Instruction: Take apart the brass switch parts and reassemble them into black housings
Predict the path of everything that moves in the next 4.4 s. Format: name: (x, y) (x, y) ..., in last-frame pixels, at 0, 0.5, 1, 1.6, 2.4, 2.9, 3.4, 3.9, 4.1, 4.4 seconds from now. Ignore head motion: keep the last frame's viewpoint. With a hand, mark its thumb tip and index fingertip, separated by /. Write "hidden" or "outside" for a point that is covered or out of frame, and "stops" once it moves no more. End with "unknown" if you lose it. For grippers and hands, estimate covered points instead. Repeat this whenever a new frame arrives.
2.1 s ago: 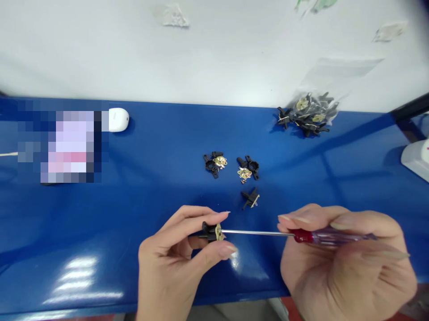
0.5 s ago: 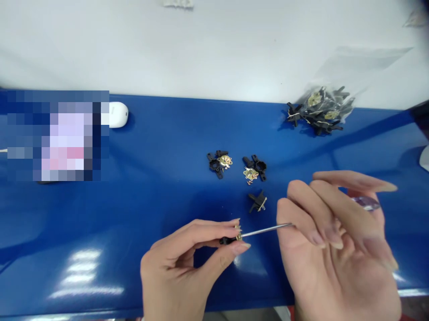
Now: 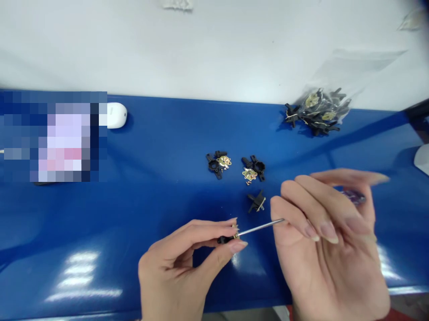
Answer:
screwdriver with clear purple and red handle: (284, 220) (287, 219) (290, 218) (293, 218) (291, 210) (290, 210) (304, 208) (329, 253) (315, 224) (298, 190)
assembled black switch with brass plate: (230, 236) (230, 236) (230, 237) (230, 238) (228, 237) (228, 237) (232, 231) (218, 213) (219, 213) (219, 219)
left hand: (239, 238)/(239, 234) (238, 237)/(238, 235) (237, 238)/(237, 236) (238, 240)/(239, 236) (236, 236)/(235, 233) (236, 238)/(237, 236) (235, 234)/(236, 234) (223, 218)/(216, 201) (222, 219)/(217, 201) (221, 223)/(223, 204)
right hand: (363, 182)/(371, 188) (380, 185)/(380, 198) (375, 179)/(372, 193) (377, 185)/(376, 191) (353, 173)/(331, 181) (357, 173)/(328, 183) (385, 171)/(355, 181) (316, 193)/(294, 206) (294, 190)/(287, 194) (289, 190)/(281, 177)

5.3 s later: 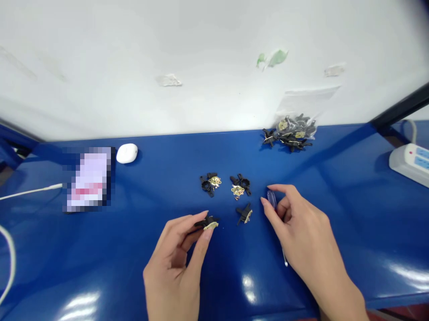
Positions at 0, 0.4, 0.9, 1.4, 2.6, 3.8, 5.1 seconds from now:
screwdriver with clear purple and red handle: (277, 223) (272, 225) (271, 198) stops
assembled black switch with brass plate: (245, 214) (245, 214) (244, 221) (244, 221) (236, 215) (232, 217) (232, 217)
left hand: (211, 229)/(205, 215) (210, 229)/(209, 217) (206, 226)/(208, 212) (204, 223)/(213, 214) stops
right hand: (264, 199)/(268, 192) (266, 198)/(270, 192) (253, 230)/(239, 213) (249, 226)/(237, 215) (244, 223)/(235, 212) (242, 225)/(228, 211) (239, 226)/(228, 210)

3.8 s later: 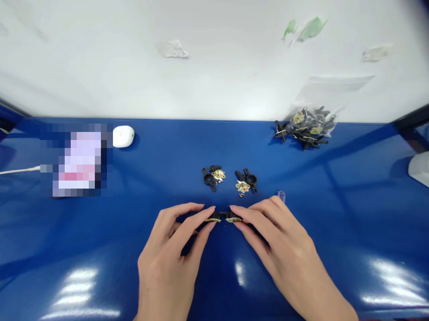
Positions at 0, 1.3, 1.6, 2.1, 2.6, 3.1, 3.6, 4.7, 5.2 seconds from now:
black plastic switch housing: (208, 179) (208, 179) (208, 179) (208, 179) (208, 179) (208, 179) (208, 178) (214, 235) (236, 264)
left hand: (206, 221)/(213, 210) (206, 220)/(212, 208) (207, 221)/(212, 208) (210, 223)/(211, 207) (211, 227)/(210, 206) (210, 227)/(209, 205) (206, 227)/(206, 205) (210, 238)/(211, 233) (228, 260)/(238, 265)
right hand: (245, 226)/(231, 210) (242, 227)/(232, 208) (239, 227)/(231, 208) (237, 230)/(232, 207) (241, 229)/(236, 205) (258, 221)/(247, 203) (216, 183)/(215, 181) (221, 198)/(214, 195) (216, 179)/(217, 183)

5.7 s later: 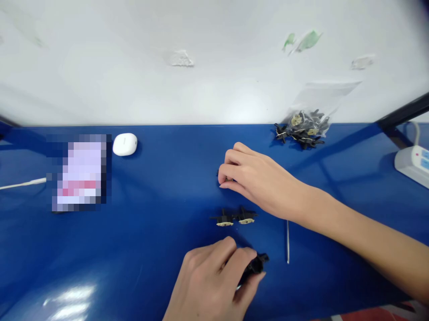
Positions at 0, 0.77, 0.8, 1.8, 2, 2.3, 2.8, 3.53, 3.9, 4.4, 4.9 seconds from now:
small black toggle lever: (221, 172) (221, 171) (220, 171) (223, 263) (232, 274) (228, 245) (237, 247) (234, 244) (231, 241) (234, 243) (246, 253)
tiny metal spring: hidden hidden hidden hidden hidden (257, 248) (251, 242) (251, 245) (252, 247) (252, 247) (260, 262)
left hand: (250, 264)/(257, 266) (250, 263)/(255, 261) (249, 262)/(255, 261) (237, 275)/(220, 248) (243, 290)/(236, 260) (231, 246)/(239, 234) (237, 247)/(253, 235) (235, 243)/(236, 243) (232, 239)/(236, 239) (235, 243)/(241, 241) (245, 253)/(248, 249)
right hand: (225, 180)/(227, 187) (223, 170)/(221, 172) (222, 171)/(220, 173) (236, 263)/(223, 261) (246, 268)/(242, 269) (263, 248)/(266, 256) (265, 243)/(264, 255) (265, 250)/(260, 257) (266, 246)/(266, 259) (265, 247)/(267, 260) (259, 269)/(272, 271)

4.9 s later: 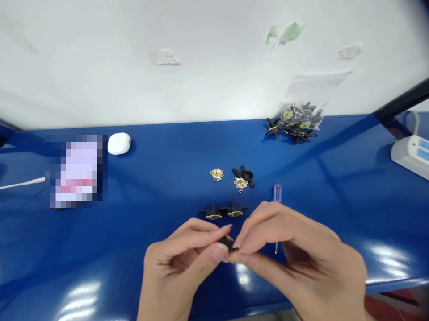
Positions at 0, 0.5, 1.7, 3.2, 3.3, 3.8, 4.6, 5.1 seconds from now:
small black toggle lever: (226, 243) (241, 264) (207, 230) (211, 228) (211, 228) (215, 232) (209, 229) (211, 231)
tiny metal spring: (234, 250) hidden (210, 230) hidden hidden hidden hidden hidden
left hand: (225, 243)/(226, 239) (246, 268)/(235, 231) (203, 222)/(205, 220) (211, 220)/(210, 219) (210, 222)/(211, 217) (215, 227)/(213, 220) (213, 228)/(206, 227) (216, 235)/(207, 238)
right hand: (234, 257)/(241, 256) (249, 270)/(229, 261) (233, 173)/(232, 176) (228, 198)/(228, 207) (227, 218)/(226, 230) (234, 237)/(226, 242) (232, 235)/(212, 235) (235, 234)/(213, 240)

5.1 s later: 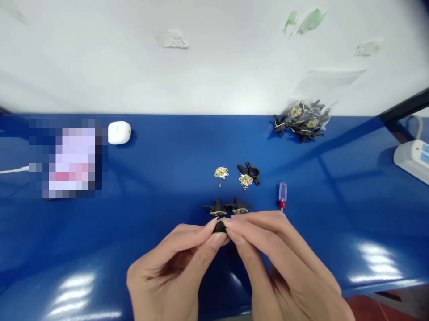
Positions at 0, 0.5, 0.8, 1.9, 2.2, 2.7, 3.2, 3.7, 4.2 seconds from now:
black plastic switch housing: (242, 247) (242, 247) (242, 247) (242, 247) (244, 249) (247, 252) (247, 265) (244, 266) (251, 274)
small black toggle lever: (220, 227) (226, 242) (237, 247) (251, 280) (247, 260) (264, 239) (256, 268) (246, 263) hidden
left hand: (224, 232)/(216, 234) (228, 240)/(220, 236) (236, 241)/(238, 238) (253, 274)/(235, 208) (244, 244)/(230, 200) (249, 258)/(249, 244) (268, 287)/(259, 247) (259, 281)/(243, 232) (264, 284)/(240, 223)
right hand: (246, 231)/(224, 236) (221, 251)/(232, 240) (235, 259)/(245, 244) (250, 292)/(236, 266) (250, 267)/(239, 260) (271, 247)/(258, 237) (271, 292)/(250, 263) (260, 271)/(234, 249) (258, 316)/(239, 256)

